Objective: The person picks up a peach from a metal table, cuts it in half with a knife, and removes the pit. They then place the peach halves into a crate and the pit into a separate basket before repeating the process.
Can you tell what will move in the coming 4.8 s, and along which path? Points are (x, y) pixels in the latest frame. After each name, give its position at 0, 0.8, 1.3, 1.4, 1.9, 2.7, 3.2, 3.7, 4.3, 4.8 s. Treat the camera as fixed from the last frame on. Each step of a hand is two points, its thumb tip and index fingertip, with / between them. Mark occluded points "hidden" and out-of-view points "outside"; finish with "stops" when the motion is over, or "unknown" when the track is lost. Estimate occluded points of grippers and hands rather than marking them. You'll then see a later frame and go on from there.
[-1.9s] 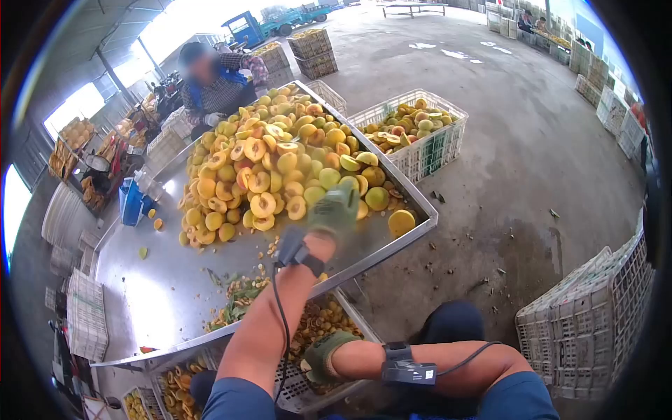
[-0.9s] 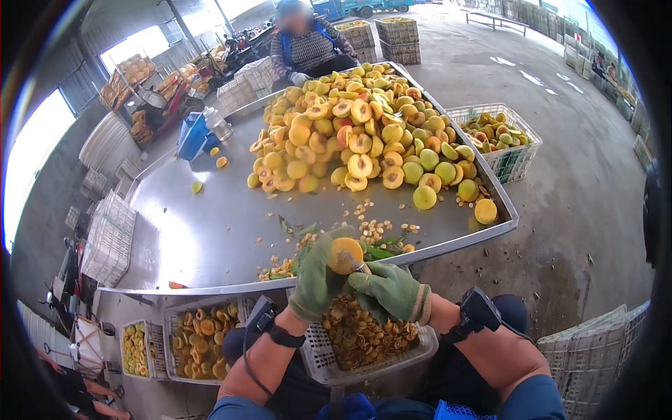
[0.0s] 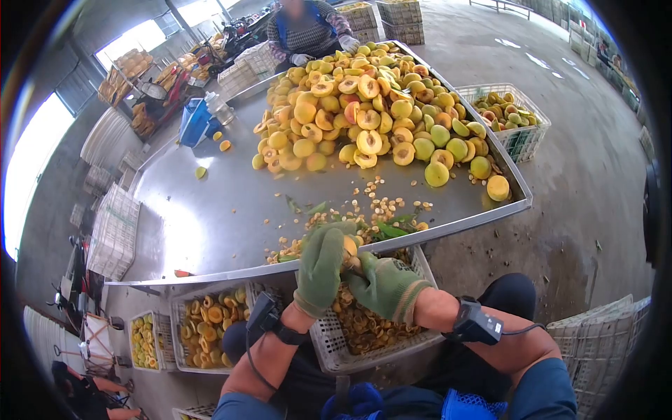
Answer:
large yellow peach half: (369, 142) (369, 142) (369, 142) (369, 142) (369, 142) (369, 142) (372, 140) (357, 216) (335, 238) (343, 241)
wooden-handled pitting knife: (355, 264) (361, 265) (362, 266) (359, 265) (366, 291) (374, 330) (398, 287) (393, 220) (356, 244) (357, 246)
left hand: (332, 234)/(345, 228) (340, 240)/(351, 231) (340, 231)/(361, 232) (337, 230)/(359, 231) (330, 250)/(342, 232) (214, 280)/(203, 277) (381, 137)/(363, 130) (356, 218)/(353, 199) (314, 220)/(334, 212) (337, 227)/(346, 220)
right hand: (347, 281)/(358, 274) (355, 277)/(356, 289) (360, 279)/(358, 274) (354, 280)/(353, 280) (353, 269)/(360, 296) (381, 345)/(380, 336) (400, 297)/(410, 295) (377, 229)/(377, 241) (356, 255)/(365, 251) (354, 263)/(366, 253)

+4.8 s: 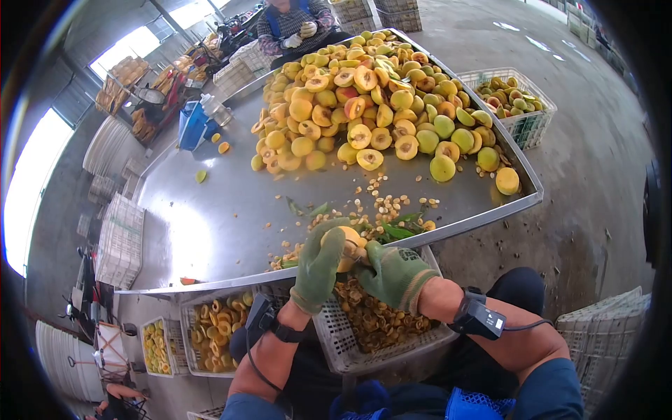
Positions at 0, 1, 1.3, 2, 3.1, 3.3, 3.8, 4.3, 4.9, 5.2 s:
large yellow peach half: (344, 248) (343, 253) (336, 251) (346, 253) (346, 247) (351, 248) (298, 252) hidden hidden hidden
pale yellow peach half: (370, 159) (370, 159) (370, 159) (370, 159) (370, 159) (370, 159) (370, 159) (370, 159) (374, 169) (369, 199)
wooden-handled pitting knife: (359, 253) (354, 262) (349, 266) (351, 268) (357, 265) (358, 268) (348, 307) (371, 331) (426, 231) (407, 216)
left hand: (336, 235)/(347, 226) (333, 235)/(342, 230) (324, 239)/(326, 229) (328, 236)/(348, 229) (342, 243)/(349, 222) (351, 242)/(365, 229) (281, 242)/(293, 220) (192, 285)/(192, 282) (372, 164)/(361, 156) (363, 192)/(373, 190)
right hand: (357, 272)/(370, 260) (361, 280)/(356, 275) (342, 282)/(339, 281) (349, 284)/(351, 285) (352, 287)/(365, 300) (354, 289)/(367, 305) (355, 314)/(381, 340) (371, 352)/(377, 341) (415, 244)/(422, 248) (390, 229)/(397, 242)

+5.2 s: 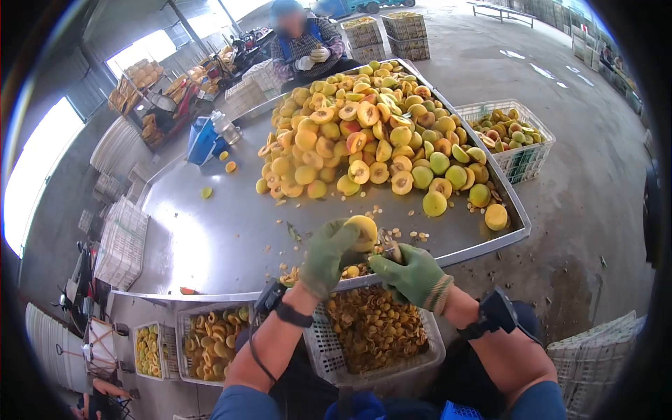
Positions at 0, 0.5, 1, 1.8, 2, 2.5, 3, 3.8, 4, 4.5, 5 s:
pale yellow peach half: (360, 233) (339, 276) (330, 280) (341, 281) (342, 282) (338, 282) (331, 284) (327, 284) (327, 283) (326, 280) (331, 282)
wooden-handled pitting knife: (392, 251) (366, 257) (353, 283) (354, 291) (352, 290) (346, 293) (338, 291) (335, 296) (336, 293) (340, 286) (339, 289)
left hand: (355, 227)/(365, 225) (324, 256)/(348, 252) (312, 271)/(328, 257) (323, 273)/(339, 261) (326, 273)/(341, 265) (324, 273)/(334, 263) (319, 268)/(334, 262) (313, 267)/(329, 265) (308, 263)/(327, 262) (307, 266)/(328, 256) (318, 259)/(337, 259)
right hand: (376, 262)/(382, 273) (353, 267)/(364, 268) (349, 298)/(355, 292) (351, 308)/(356, 298) (350, 306)/(355, 297) (339, 312)/(338, 303) (341, 304)/(340, 293) (326, 310)/(331, 300) (331, 307)/(332, 297) (333, 299)/(338, 294) (340, 302)/(345, 290)

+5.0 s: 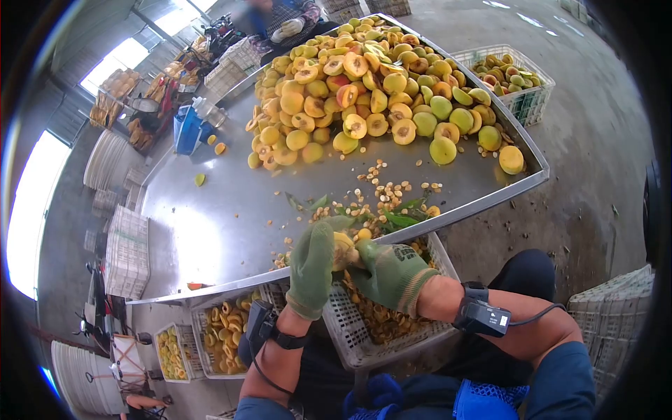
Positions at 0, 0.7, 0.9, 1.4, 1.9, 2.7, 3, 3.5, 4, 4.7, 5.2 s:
pale yellow peach half: (341, 250) (344, 249) (344, 252) (337, 251) (346, 255) (344, 263) (351, 263) (356, 264) (355, 265) (358, 269) (355, 273)
wooden-handled pitting knife: (352, 257) (350, 259) (352, 257) (344, 264) (351, 268) (355, 278) (358, 277) (365, 280) (367, 285) stops
left hand: (321, 226)/(344, 223) (328, 231)/(342, 226) (331, 231)/(345, 229) (315, 235)/(331, 231) (325, 244)/(336, 232) (339, 250)/(350, 239) (342, 253)/(351, 238) (342, 254)/(351, 240) (334, 253)/(349, 240) (337, 264)/(353, 245) (322, 259)/(362, 249)
right hand: (355, 273)/(358, 258) (348, 281)/(354, 264) (353, 272)/(357, 264) (344, 283)/(344, 274) (344, 291)/(339, 281) (349, 302)/(352, 309) (352, 300)/(351, 299) (358, 299)/(360, 305) (369, 309)/(367, 313) (363, 312)/(365, 319) (365, 315)/(373, 322)

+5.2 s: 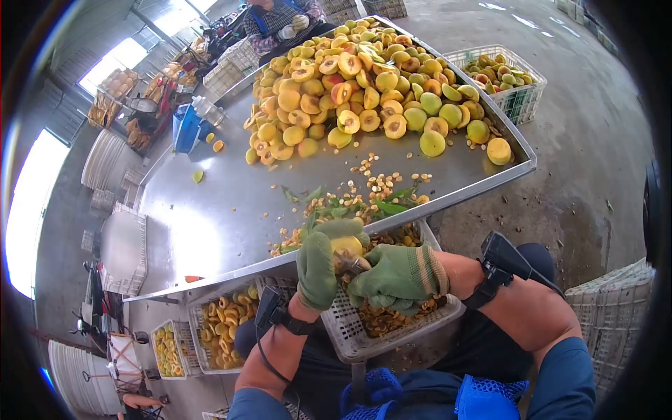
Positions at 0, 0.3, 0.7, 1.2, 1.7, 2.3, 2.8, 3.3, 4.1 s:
pale yellow peach half: (345, 250) (350, 253) (353, 257) (354, 252) (351, 249) (358, 249) (353, 254) (337, 249) (209, 321)
wooden-handled pitting knife: (358, 265) (358, 269) (361, 272) (359, 267) (355, 268) (361, 268) (355, 272) (351, 291) (365, 293)
left hand: (314, 235)/(353, 229) (325, 238)/(355, 238) (331, 244)/(358, 241) (331, 230)/(360, 234) (333, 228)/(359, 234) (346, 231)/(369, 235) (340, 236)/(366, 240) (309, 222)/(352, 223) (190, 311)/(190, 308)
right hand: (355, 290)/(364, 300) (357, 293)/(358, 296) (365, 299)/(363, 297) (358, 292)/(361, 296) (357, 292)/(357, 294) (362, 298)/(366, 305) (358, 300)/(359, 318) (357, 322)/(359, 331) (365, 291)/(395, 289)

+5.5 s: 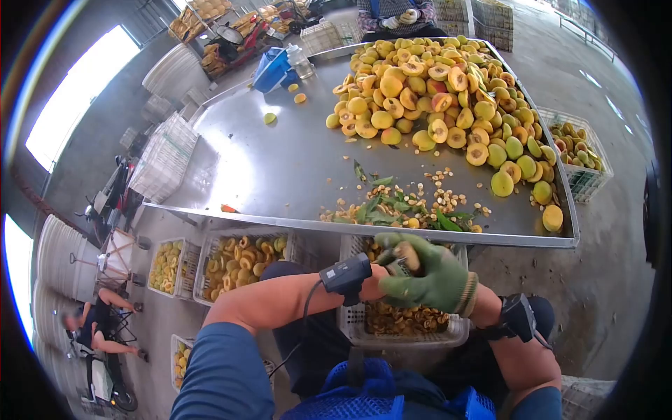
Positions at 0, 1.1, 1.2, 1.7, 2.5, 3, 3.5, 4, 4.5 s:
wooden-handled pitting knife: (405, 256) (400, 284) (421, 265) (391, 300) (378, 299) (370, 298) (358, 313) (363, 334) (510, 220)
left hand: (412, 289)/(416, 282) (439, 249)/(428, 245) (435, 241)/(421, 237) (440, 221)/(426, 221) (447, 169)/(490, 180) (423, 387)/(426, 376) (435, 376)/(436, 370) (441, 352)/(443, 351) (378, 151)/(376, 140)
right hand: (389, 280)/(386, 245) (374, 290)/(376, 278) (390, 278)/(395, 273) (360, 307)/(363, 298) (390, 295)/(388, 277) (367, 311)/(359, 321) (351, 346)/(351, 326) (369, 358)/(360, 339) (501, 214)/(490, 217)

